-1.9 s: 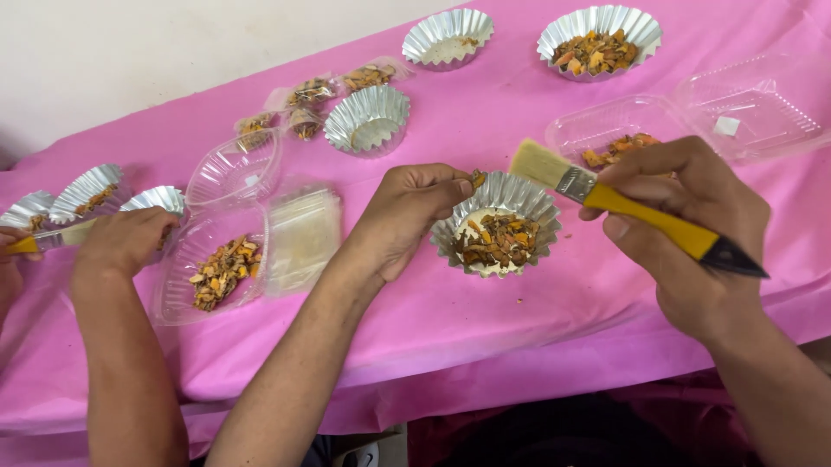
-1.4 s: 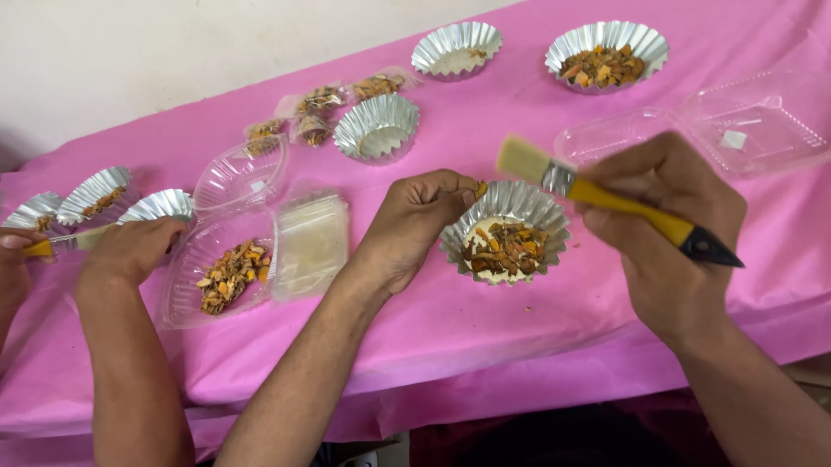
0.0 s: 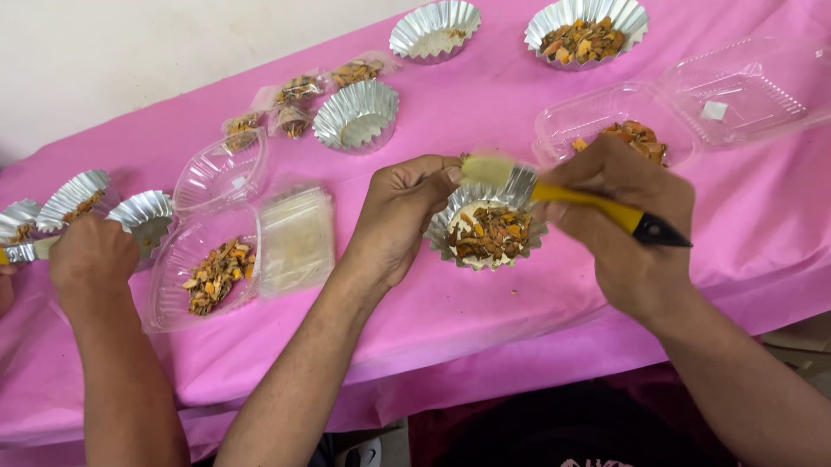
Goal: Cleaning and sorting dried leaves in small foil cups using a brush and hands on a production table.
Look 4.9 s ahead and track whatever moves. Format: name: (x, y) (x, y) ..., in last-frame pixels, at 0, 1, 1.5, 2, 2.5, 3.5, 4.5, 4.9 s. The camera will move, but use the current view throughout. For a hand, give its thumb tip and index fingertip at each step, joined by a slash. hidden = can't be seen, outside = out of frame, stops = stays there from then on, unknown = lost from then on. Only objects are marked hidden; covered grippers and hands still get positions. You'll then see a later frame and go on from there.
yellow-handled paintbrush: (578, 198) (607, 214) (617, 222) (484, 451) outside (554, 265) (516, 176) (506, 178)
small brown dried leaf piece: (465, 160) (468, 170) (469, 181) (468, 180) (475, 185) (473, 177) (475, 194) (465, 198)
left hand: (458, 175)/(472, 178) (458, 175)/(470, 179) (457, 187)/(470, 194) (455, 185)/(458, 194) (462, 192)/(464, 195) (460, 186)/(467, 193) (466, 210)/(471, 198) (460, 201)/(466, 209)
right hand: (552, 197)/(552, 185) (580, 214)/(578, 195) (582, 216)/(580, 195) (449, 456)/(370, 359) outside/(276, 367) (566, 257)/(544, 245) (482, 183)/(482, 190) (467, 191)/(472, 200)

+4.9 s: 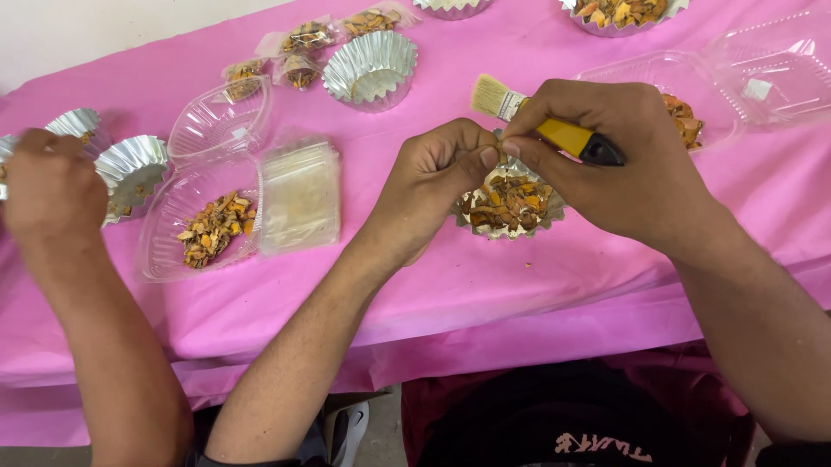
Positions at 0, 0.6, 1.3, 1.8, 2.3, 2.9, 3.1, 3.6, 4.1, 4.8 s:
yellow-handled paintbrush: (552, 127) (617, 165) (631, 134) (650, 161) (604, 169) (605, 168) (640, 150) (626, 140) (555, 114) (753, 57)
small brown dried leaf piece: (501, 149) (494, 140) (486, 130) (491, 133) (477, 134) (465, 144) (478, 142) (478, 145) (514, 144) (683, 90)
left hand: (495, 151)/(499, 163) (479, 146)/(473, 161) (477, 137)/(481, 147) (481, 132)/(479, 152) (473, 136)/(474, 153) (465, 149)/(464, 156) (472, 146)/(471, 155) (469, 147)/(472, 154) (507, 148)/(508, 164) (481, 186)/(481, 198)
right hand: (504, 141)/(511, 151) (601, 143)/(602, 146) (628, 115)/(630, 130) (674, 148)/(638, 134) (590, 163)/(587, 146) (602, 156)/(576, 144) (631, 150)/(606, 136) (603, 151)/(594, 135) (523, 128)/(511, 123) (681, 86)/(709, 83)

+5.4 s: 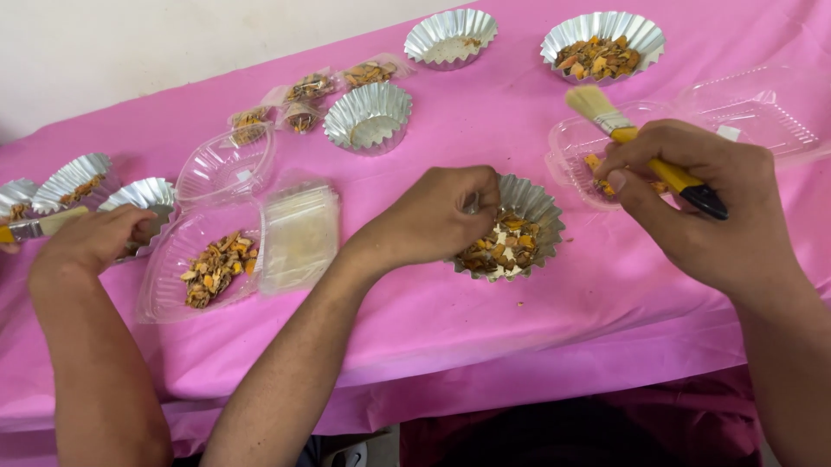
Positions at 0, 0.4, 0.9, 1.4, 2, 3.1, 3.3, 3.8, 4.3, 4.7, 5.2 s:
yellow-handled paintbrush: (647, 154) (603, 225) (607, 228) (571, 240) (582, 222) (532, 154) (621, 164) (588, 218) (567, 156) (616, 130) (679, 113)
thin brown dried leaf piece: hidden (491, 175) (492, 164) (488, 161) (484, 160) (496, 175) (494, 165) (481, 154) (504, 164) hidden hidden
left hand: (483, 216)/(488, 222) (488, 177)/(487, 189) (487, 166)/(490, 178) (484, 165)/(489, 172) (483, 162)/(491, 168) (484, 177)/(486, 183) (483, 169)/(486, 176) (478, 157)/(482, 167) (496, 166)/(503, 182) (493, 200)/(499, 213) (484, 253)/(494, 257)
right hand: (610, 173)/(606, 170) (611, 215)/(591, 208) (609, 216)/(594, 211) (574, 223)/(557, 226) (589, 210)/(573, 207) (515, 169)/(507, 167) (634, 166)/(617, 141) (620, 185)/(577, 201) (548, 157)/(529, 157) (574, 141)/(576, 144) (643, 135)/(647, 135)

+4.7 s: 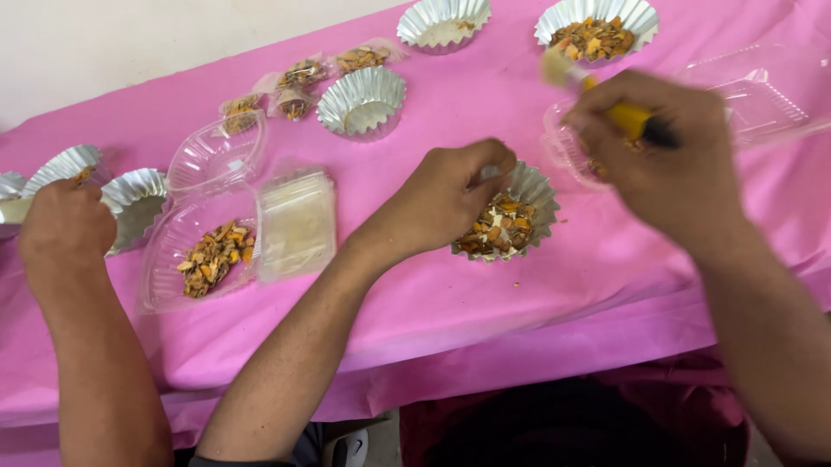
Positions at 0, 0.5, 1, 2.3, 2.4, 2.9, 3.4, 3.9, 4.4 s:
yellow-handled paintbrush: (613, 105) (675, 88) (522, 133) (554, 189) (585, 195) (571, 206) (570, 207) (512, 136) (552, 142)
small orange dried leaf piece: hidden hidden (482, 154) (466, 154) (465, 154) (467, 148) (468, 149) (472, 158) (474, 166)
left hand: (488, 181)/(495, 194) (480, 235)/(490, 239) (482, 163)/(493, 163) (461, 155)/(467, 174) (461, 156)/(465, 178) (462, 153)/(475, 168) (460, 156)/(466, 182) (467, 163)/(485, 165) (464, 169)/(469, 172)
right hand: (570, 118)/(572, 121) (639, 111)/(643, 111) (486, 186)/(490, 152) (546, 190)/(535, 179) (563, 186)/(556, 171) (556, 195)/(545, 192) (556, 201)/(547, 191) (474, 169)/(477, 156) (525, 160)/(520, 129)

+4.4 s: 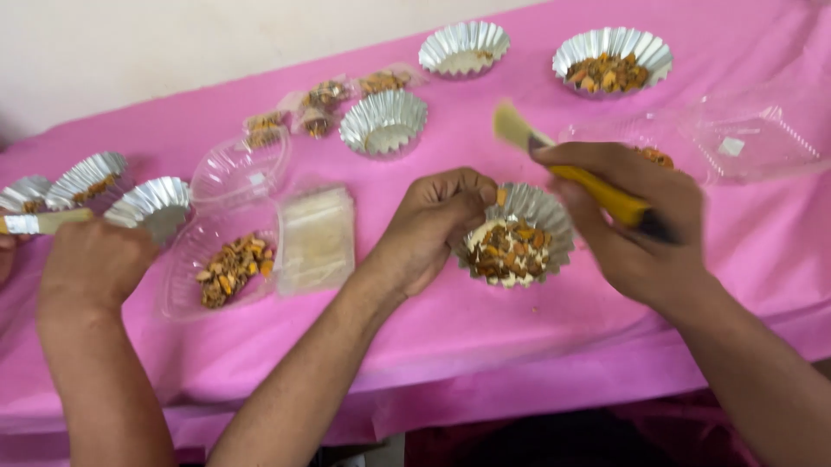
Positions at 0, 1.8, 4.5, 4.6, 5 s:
left hand: (491, 198)/(496, 201) (123, 273)/(116, 279) (57, 236)/(59, 216) (63, 239)/(72, 234) (164, 273)/(180, 274)

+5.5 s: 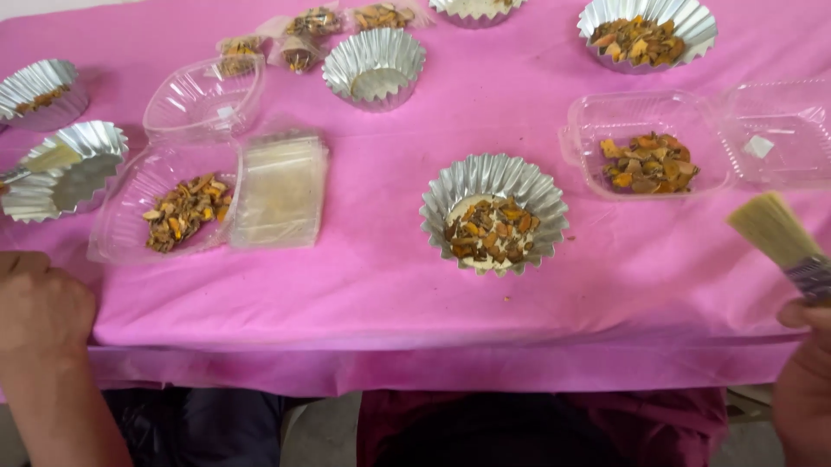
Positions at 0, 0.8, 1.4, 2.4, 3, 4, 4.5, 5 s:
yellow-handled paintbrush: (812, 275) (721, 246) (698, 251) (697, 254) (703, 263) (621, 260) (613, 246) (546, 155)
orange-brown dried leaf piece: hidden hidden hidden hidden (510, 163) (501, 153) (498, 156) (492, 152)
left hand: (74, 295)/(70, 299) (304, 250)/(313, 254) (449, 223)/(458, 219) (516, 189)/(514, 212) (506, 164)/(499, 187) (495, 154)/(503, 181) (498, 159)/(494, 186) (484, 150)/(492, 171)
right hand: (799, 310)/(817, 313) (722, 248)/(708, 231) (675, 233)/(685, 212) (674, 241)/(683, 217) (701, 249)/(721, 226) (590, 242)/(586, 227) (582, 232)/(579, 215) (485, 172)/(496, 149)

